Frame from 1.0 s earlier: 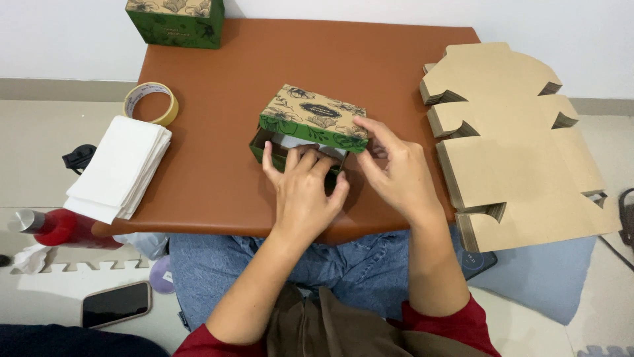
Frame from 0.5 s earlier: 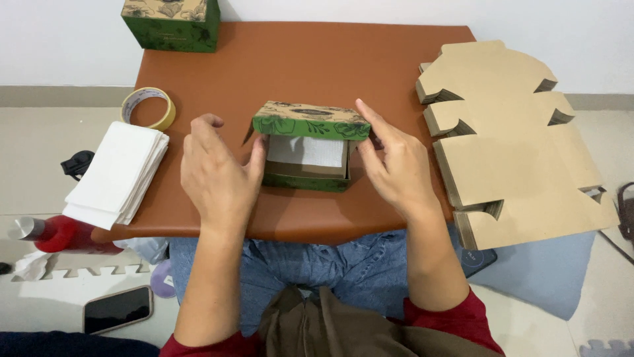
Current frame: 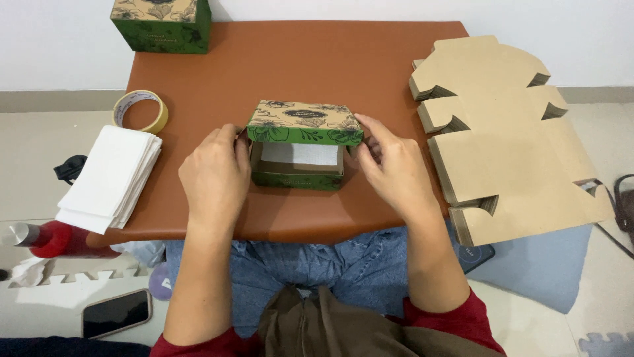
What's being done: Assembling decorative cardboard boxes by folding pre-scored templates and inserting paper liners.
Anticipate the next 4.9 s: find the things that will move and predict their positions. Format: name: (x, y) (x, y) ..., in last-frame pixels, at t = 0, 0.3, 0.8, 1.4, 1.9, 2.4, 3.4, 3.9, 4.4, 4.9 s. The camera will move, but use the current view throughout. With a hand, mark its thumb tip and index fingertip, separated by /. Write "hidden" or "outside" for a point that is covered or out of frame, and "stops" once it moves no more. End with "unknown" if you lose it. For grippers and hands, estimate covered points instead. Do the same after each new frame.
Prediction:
green and tan floral cardboard box: (302, 143) (303, 145) (305, 145) (302, 144) (299, 137) (295, 139) (290, 136) (296, 148) (324, 151) (325, 146)
left hand: (239, 143)/(240, 140) (244, 144)/(247, 138) (247, 153)/(249, 144) (248, 154)/(249, 145) (246, 143)/(250, 135) (307, 194)/(281, 168) (324, 178)/(316, 168) (225, 178)/(214, 140) (272, 189)/(269, 148) (301, 200)/(268, 149)
right hand: (364, 150)/(353, 119) (364, 150)/(352, 109) (364, 157)/(350, 114) (358, 141)/(348, 109) (352, 153)/(349, 115) (339, 144)/(349, 115) (343, 157)/(344, 125) (346, 155)/(340, 120) (379, 157)/(391, 125) (301, 177)/(308, 177)

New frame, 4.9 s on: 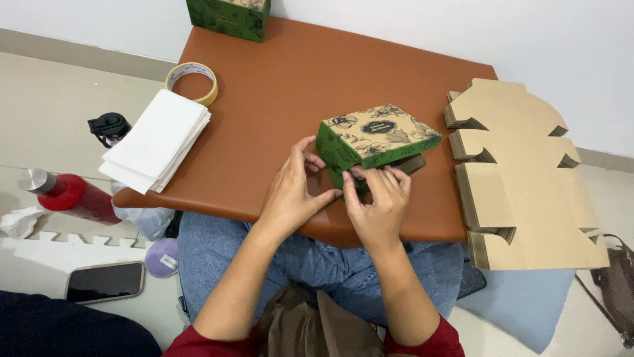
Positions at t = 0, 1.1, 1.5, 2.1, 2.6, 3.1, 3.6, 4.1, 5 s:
green and tan floral cardboard box: (375, 149) (377, 143) (377, 143) (379, 143) (374, 144) (358, 141) (359, 142) (353, 142) (352, 140)
left hand: (336, 196)/(315, 142) (337, 196)/(334, 154) (335, 194)/(336, 153) (343, 206)/(314, 129) (342, 203)/(311, 121) (312, 181)/(296, 120) (314, 160)/(320, 114) (313, 158)/(318, 143) (310, 162)/(313, 158)
right hand: (343, 174)/(351, 175) (351, 163)/(363, 153) (354, 162)/(362, 153) (352, 165)/(364, 157) (334, 183)/(357, 173) (419, 157)/(424, 129) (410, 162)/(396, 138) (389, 166)/(391, 149) (393, 173)/(388, 164)

